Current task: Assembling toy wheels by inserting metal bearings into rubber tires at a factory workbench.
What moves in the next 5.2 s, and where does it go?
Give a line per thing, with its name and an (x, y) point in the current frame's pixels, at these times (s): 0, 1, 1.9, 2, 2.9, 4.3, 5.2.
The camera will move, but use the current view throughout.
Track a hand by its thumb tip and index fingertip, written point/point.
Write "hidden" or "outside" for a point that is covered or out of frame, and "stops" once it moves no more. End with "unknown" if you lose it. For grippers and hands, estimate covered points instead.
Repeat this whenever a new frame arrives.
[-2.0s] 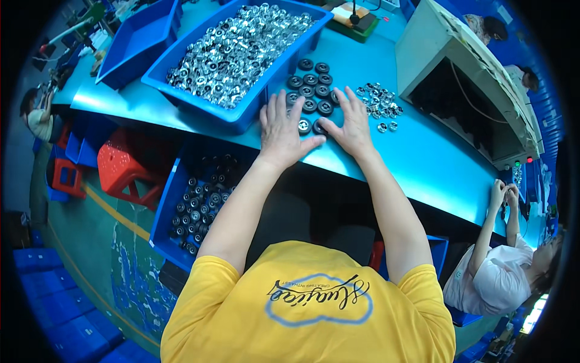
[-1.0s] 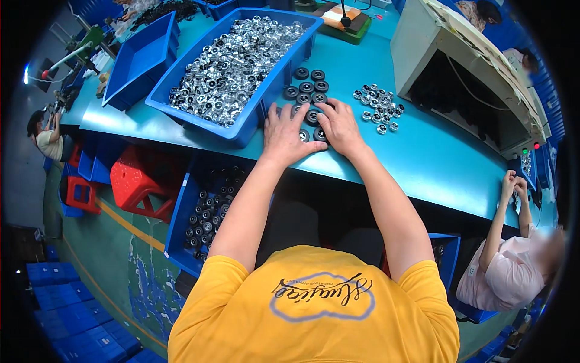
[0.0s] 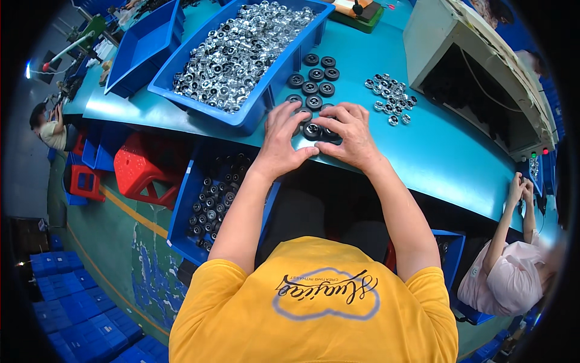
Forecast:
black toy wheel with silver hub: (312, 131) (313, 127) (319, 154) (322, 154) (273, 177) hidden hidden
bunch of black toy wheels: (323, 115) (315, 114) (330, 118) (330, 118) (330, 118) (328, 117) (306, 112)
left hand: (314, 151)/(309, 116) (306, 140)/(305, 122) (311, 154)/(316, 141) (312, 154)/(319, 143) (276, 188)/(272, 167) (300, 140)/(296, 115) (241, 190)/(236, 177)
right hand: (322, 145)/(318, 124) (318, 141)/(319, 120) (318, 167)/(329, 148) (320, 168)/(332, 149) (340, 159)/(344, 144) (329, 140)/(336, 104) (297, 127)/(306, 101)

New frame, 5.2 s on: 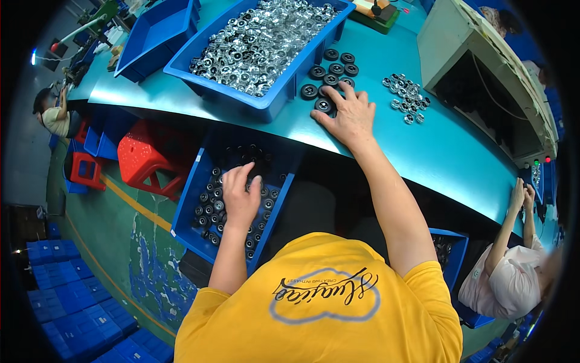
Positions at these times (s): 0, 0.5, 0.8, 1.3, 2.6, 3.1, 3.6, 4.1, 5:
bunch of black toy wheels: (326, 103) (333, 117) (333, 125) (241, 182) hidden hidden hidden hidden hidden
bunch of black toy wheels: (333, 70) (333, 70) (333, 70) (333, 70) (282, 127) hidden hidden hidden hidden
left hand: (256, 179)/(251, 165) (318, 108)/(322, 89) (314, 118)/(323, 103) (218, 185)/(220, 175) (289, 153)/(290, 126) (218, 215)/(218, 208) (268, 205)/(272, 199) (389, 135)/(396, 132) (396, 128)/(398, 127)
right hand: (316, 119)/(326, 93) (328, 128)/(332, 105) (331, 137)/(333, 112) (251, 178)/(242, 166) (296, 134)/(292, 119) (286, 164)/(280, 160) (377, 184)/(374, 179) (425, 148)/(428, 140) (446, 42)/(453, 39)

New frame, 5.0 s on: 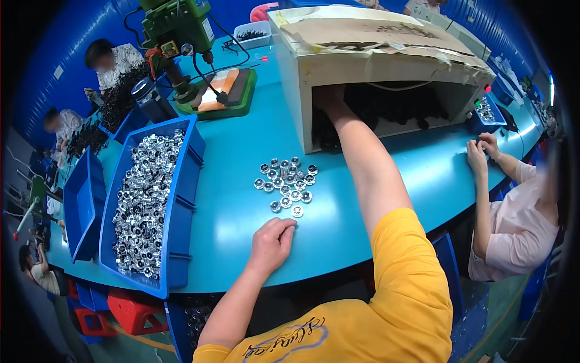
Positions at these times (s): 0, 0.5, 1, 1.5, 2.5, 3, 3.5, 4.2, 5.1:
black rubber tire: hidden hidden hidden hidden (338, 134) (314, 202) stops
black rubber tire: hidden hidden (328, 161) (328, 161) (328, 161) (328, 161) (328, 161) (328, 161) (327, 130)
right hand: (306, 76)/(312, 64) (306, 73)/(312, 61) (326, 190)/(327, 180) (311, 89)/(311, 79) (337, 139)/(339, 127) (340, 188)/(344, 174) (324, 166)/(339, 140) (328, 98)/(328, 85) (330, 139)/(330, 130)

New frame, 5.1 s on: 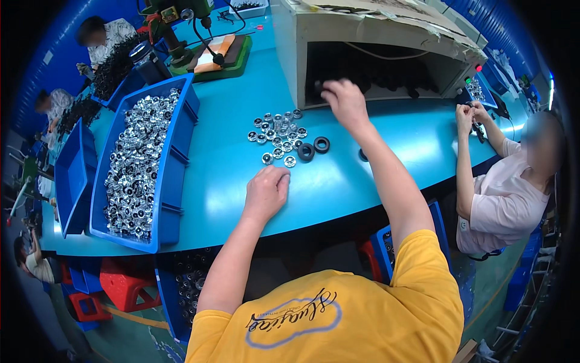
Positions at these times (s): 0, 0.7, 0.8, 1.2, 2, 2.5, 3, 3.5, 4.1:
black rubber tire: (363, 155) (368, 151) (370, 150) (287, 158) (263, 164) (269, 170) (274, 172) (277, 173) (280, 174)
black rubber tire: (322, 144) (322, 144) (322, 144) (322, 144) (319, 150) (347, 134) stops
black rubber tire: (306, 152) (306, 152) (306, 152) (307, 151) (308, 149) (330, 136) stops
left hand: (284, 178)/(286, 175) (285, 177)/(285, 176) (285, 177)/(286, 176) (279, 171)/(279, 161) (259, 169)/(264, 166) (267, 174)/(270, 172) (275, 179)/(274, 177) (279, 179)/(278, 177) (277, 180)/(279, 176)
right hand: (323, 96)/(323, 88) (373, 155)/(375, 148) (369, 158)/(372, 150) (289, 168)/(292, 161) (312, 160)/(310, 140) (278, 176)/(278, 172) (279, 178)/(281, 178) (283, 175)/(284, 177) (282, 183)/(287, 179)

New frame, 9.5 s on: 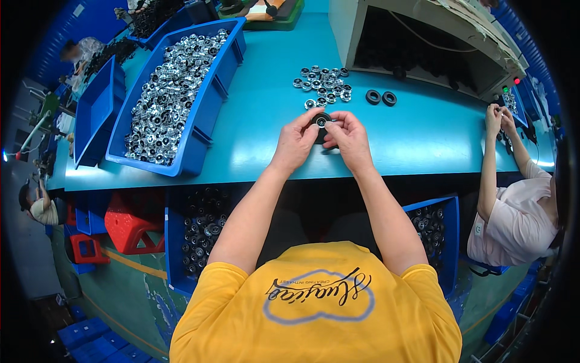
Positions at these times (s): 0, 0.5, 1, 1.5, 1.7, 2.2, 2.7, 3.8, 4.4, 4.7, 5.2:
black rubber tire: (321, 123) (323, 121) (326, 123) (321, 124) (322, 128) (323, 123) (322, 125) (246, 113) stops
black rubber tire: (373, 97) (373, 97) (373, 97) (373, 97) (373, 97) (373, 97) (373, 97) (373, 97) (341, 122) (331, 123) (328, 128)
silver metal bearing hub: (322, 123) (323, 121) (327, 123) (322, 124) (323, 128) (323, 124) (323, 128) (246, 113) stops
left hand: (318, 126)/(323, 109) (324, 135)/(323, 110) (327, 138)/(328, 112) (324, 133)/(326, 112) (321, 133)/(326, 115) (321, 125)/(322, 125) (319, 124)/(322, 116) (240, 111)/(238, 105) (329, 130)/(329, 123) (324, 129)/(326, 124) (326, 136)/(323, 136)
right hand: (328, 122)/(327, 117) (332, 122)/(329, 118) (337, 119)/(334, 119) (331, 123)/(329, 119) (331, 121)/(329, 122) (335, 119)/(330, 121) (325, 126)/(325, 117) (382, 102)/(386, 89) (337, 137)/(341, 128) (330, 137)/(334, 129) (329, 137)/(330, 134)

